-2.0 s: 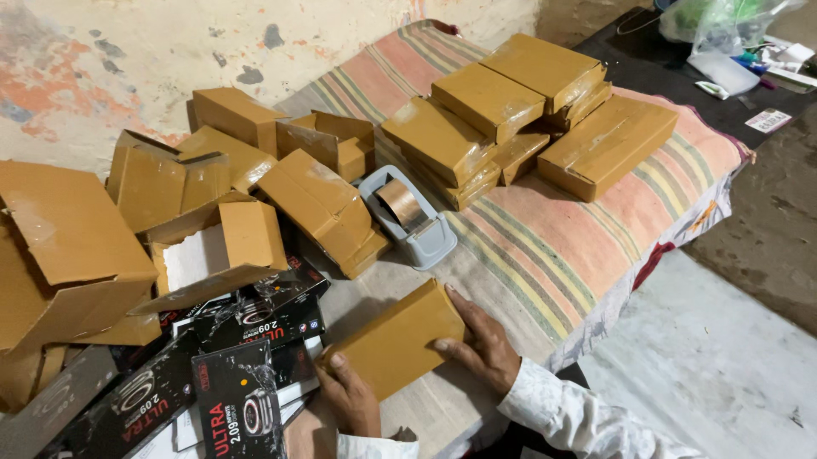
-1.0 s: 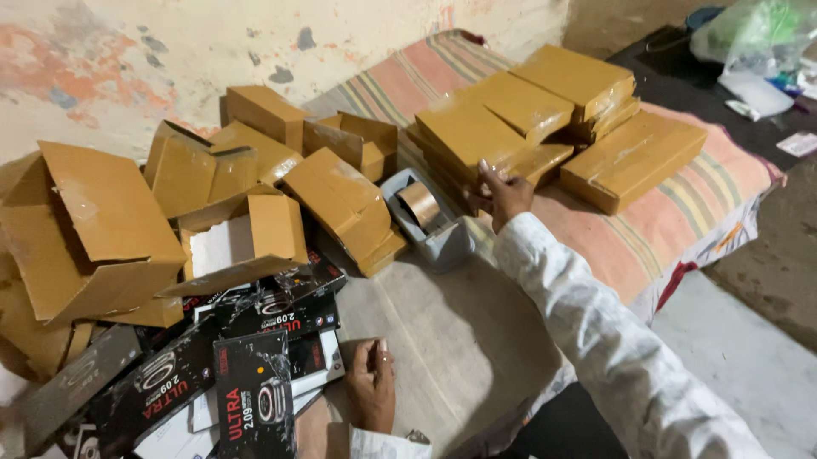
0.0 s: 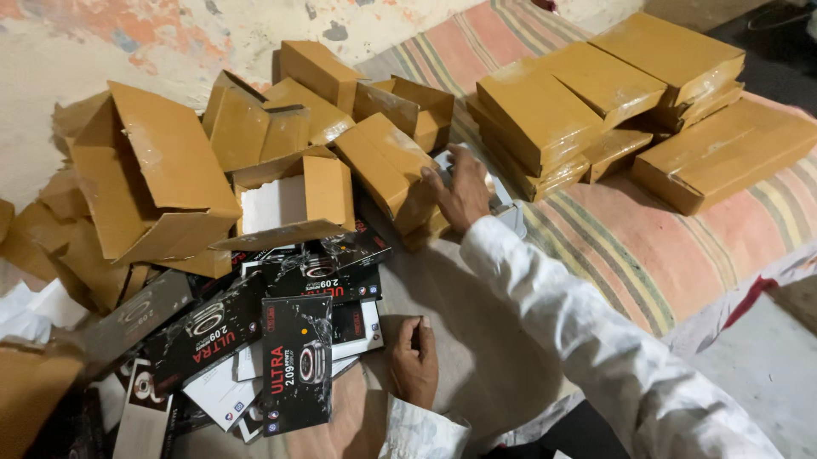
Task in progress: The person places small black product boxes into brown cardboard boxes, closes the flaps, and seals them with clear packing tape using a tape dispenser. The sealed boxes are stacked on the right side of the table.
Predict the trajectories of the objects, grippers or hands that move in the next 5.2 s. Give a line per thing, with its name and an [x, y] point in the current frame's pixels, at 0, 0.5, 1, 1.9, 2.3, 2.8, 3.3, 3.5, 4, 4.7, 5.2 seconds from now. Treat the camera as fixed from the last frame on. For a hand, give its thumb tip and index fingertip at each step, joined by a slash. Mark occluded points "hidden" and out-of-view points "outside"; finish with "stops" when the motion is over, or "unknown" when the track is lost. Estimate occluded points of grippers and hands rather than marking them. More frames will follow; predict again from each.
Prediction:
brown cardboard box with flaps: [389, 166] [387, 186] [441, 339] [446, 343] [431, 342] [437, 347] [430, 362] [420, 355] [433, 357] [498, 325] [491, 319]
black ULTRA product box: [296, 363] [296, 363] [296, 363] [466, 315] [450, 337] [452, 338] [435, 362] [423, 346] hidden hidden hidden
left hand: [427, 321]/[428, 324] [403, 322]/[423, 320] [364, 358]/[298, 352] [495, 357]/[424, 290] [461, 387]/[404, 317] [455, 391]/[453, 349] [397, 368]/[393, 356] [323, 399]/[360, 379] [454, 416]/[409, 343] [440, 327]/[485, 290] [490, 305]/[495, 277]
right hand: [425, 171]/[450, 147] [458, 215]/[448, 165] [542, 326]/[519, 315] [528, 356]/[512, 335] [527, 353]/[520, 337] [511, 343]/[508, 336] [488, 363]/[494, 341] [478, 335]/[481, 302] [484, 312]/[459, 280] [548, 408]/[524, 317] [512, 390]/[528, 329]

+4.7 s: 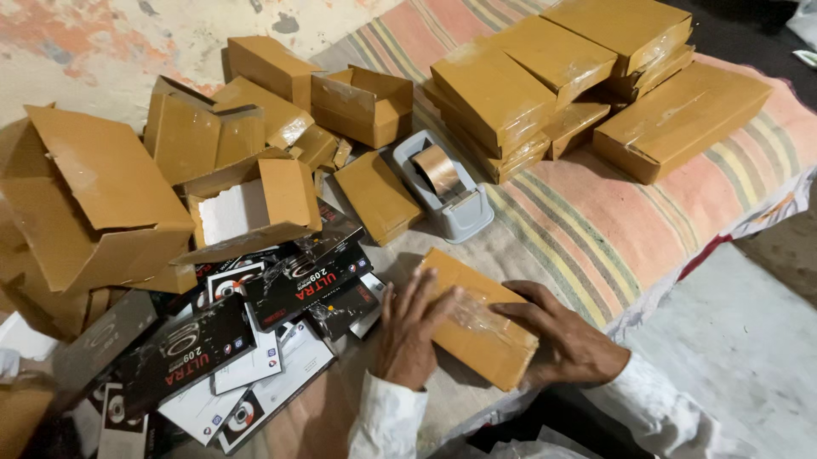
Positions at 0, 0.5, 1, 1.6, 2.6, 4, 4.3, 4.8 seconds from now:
brown cardboard box with flaps: [472, 319] [467, 313] [420, 262] [412, 263] [412, 267] [425, 265] [417, 273] [438, 271]
left hand: [415, 326]/[457, 285] [463, 300]/[466, 271] [462, 288]/[423, 250] [496, 293]/[454, 248] [464, 274]/[456, 235] [476, 238]/[461, 243] [425, 286]/[393, 260] [481, 323]/[429, 297]
right hand: [523, 399]/[497, 309] [490, 383]/[502, 321] [454, 318]/[451, 271] [465, 195]/[471, 173] [475, 211]/[484, 192] [490, 251]/[501, 233] [505, 276]/[508, 246] [454, 265]/[460, 231]

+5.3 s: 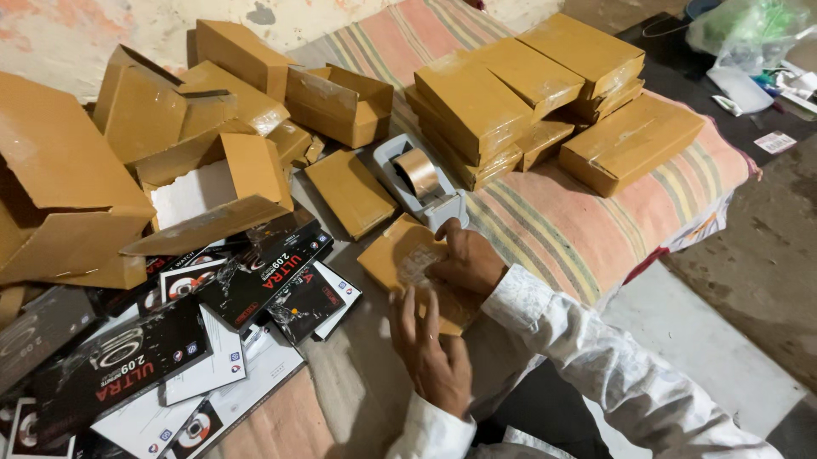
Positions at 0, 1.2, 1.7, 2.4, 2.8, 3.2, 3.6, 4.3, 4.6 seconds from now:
brown cardboard box with flaps: [420, 274] [427, 280] [426, 281] [429, 285] [446, 304] [429, 318] [421, 322] [416, 321] [413, 319]
left hand: [444, 332]/[426, 288] [447, 240]/[403, 212] [397, 225]/[387, 225] [387, 234]/[378, 239] [371, 266]/[382, 284] [369, 309]/[354, 316] [405, 303]/[379, 288] [400, 294]/[386, 299] [395, 292]/[386, 299]
right hand: [432, 271]/[444, 233] [481, 284]/[485, 278] [428, 362]/[444, 266] [467, 369]/[446, 303] [511, 336]/[509, 276] [479, 269]/[468, 266] [417, 305]/[426, 266] [408, 296]/[425, 285] [407, 305]/[422, 288]

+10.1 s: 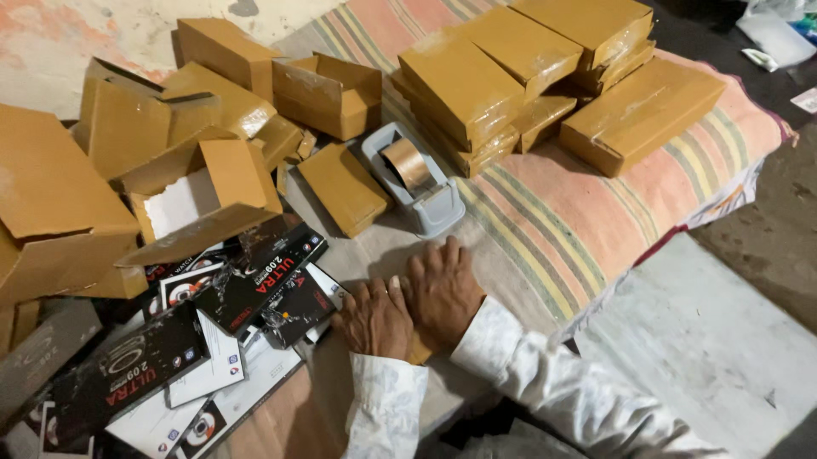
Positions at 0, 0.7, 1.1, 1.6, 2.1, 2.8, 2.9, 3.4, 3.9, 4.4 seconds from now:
brown cardboard box with flaps: [408, 312] [419, 317] [418, 302] [539, 224] [645, 106] [669, 93] stops
brown cardboard box with white lining: [199, 199] [199, 199] [199, 199] [199, 199] [199, 199] [199, 199] [199, 199] [198, 202] [308, 241] [396, 304]
left hand: [393, 286]/[382, 294] [449, 372]/[398, 305] [418, 352]/[386, 300] [374, 344]/[372, 342] [370, 339]/[367, 337] [371, 344]/[368, 336] [370, 343]/[367, 336] [375, 345]/[367, 338] [354, 348]/[352, 340] [289, 291]/[260, 275]
right hand: [408, 294]/[418, 273] [436, 376]/[433, 294] [461, 326]/[441, 282] [614, 244]/[627, 203] [715, 110]/[714, 82] [558, 193]/[569, 151] [492, 238]/[494, 202] [263, 234]/[239, 187] [430, 246]/[413, 225] [517, 312]/[502, 280]

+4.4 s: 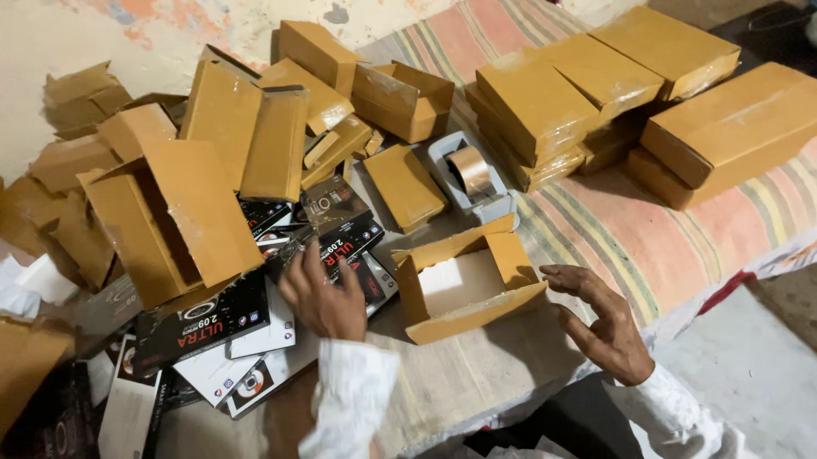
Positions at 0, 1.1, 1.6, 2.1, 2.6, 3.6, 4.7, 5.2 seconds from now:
brown cardboard box with white lining: [468, 280] [468, 280] [460, 299] [465, 292] [461, 290] [463, 276] [460, 296] [462, 298]
black ULTRA product box: [322, 209] [495, 300] [503, 250] [468, 271] [451, 263] [466, 278] [465, 294] hidden
left hand: [341, 267]/[317, 248] [421, 326]/[430, 305] [409, 296]/[393, 243] [476, 339]/[455, 236] [473, 311]/[459, 216] [506, 341]/[475, 293] [460, 331]/[406, 264] [464, 331]/[424, 287]
right hand: [561, 314]/[549, 280] [618, 243]/[554, 247] [581, 263]/[582, 220] [501, 282]/[501, 226] [487, 263]/[482, 239] [517, 263]/[507, 250] [519, 312]/[513, 291] [501, 292]/[492, 267]

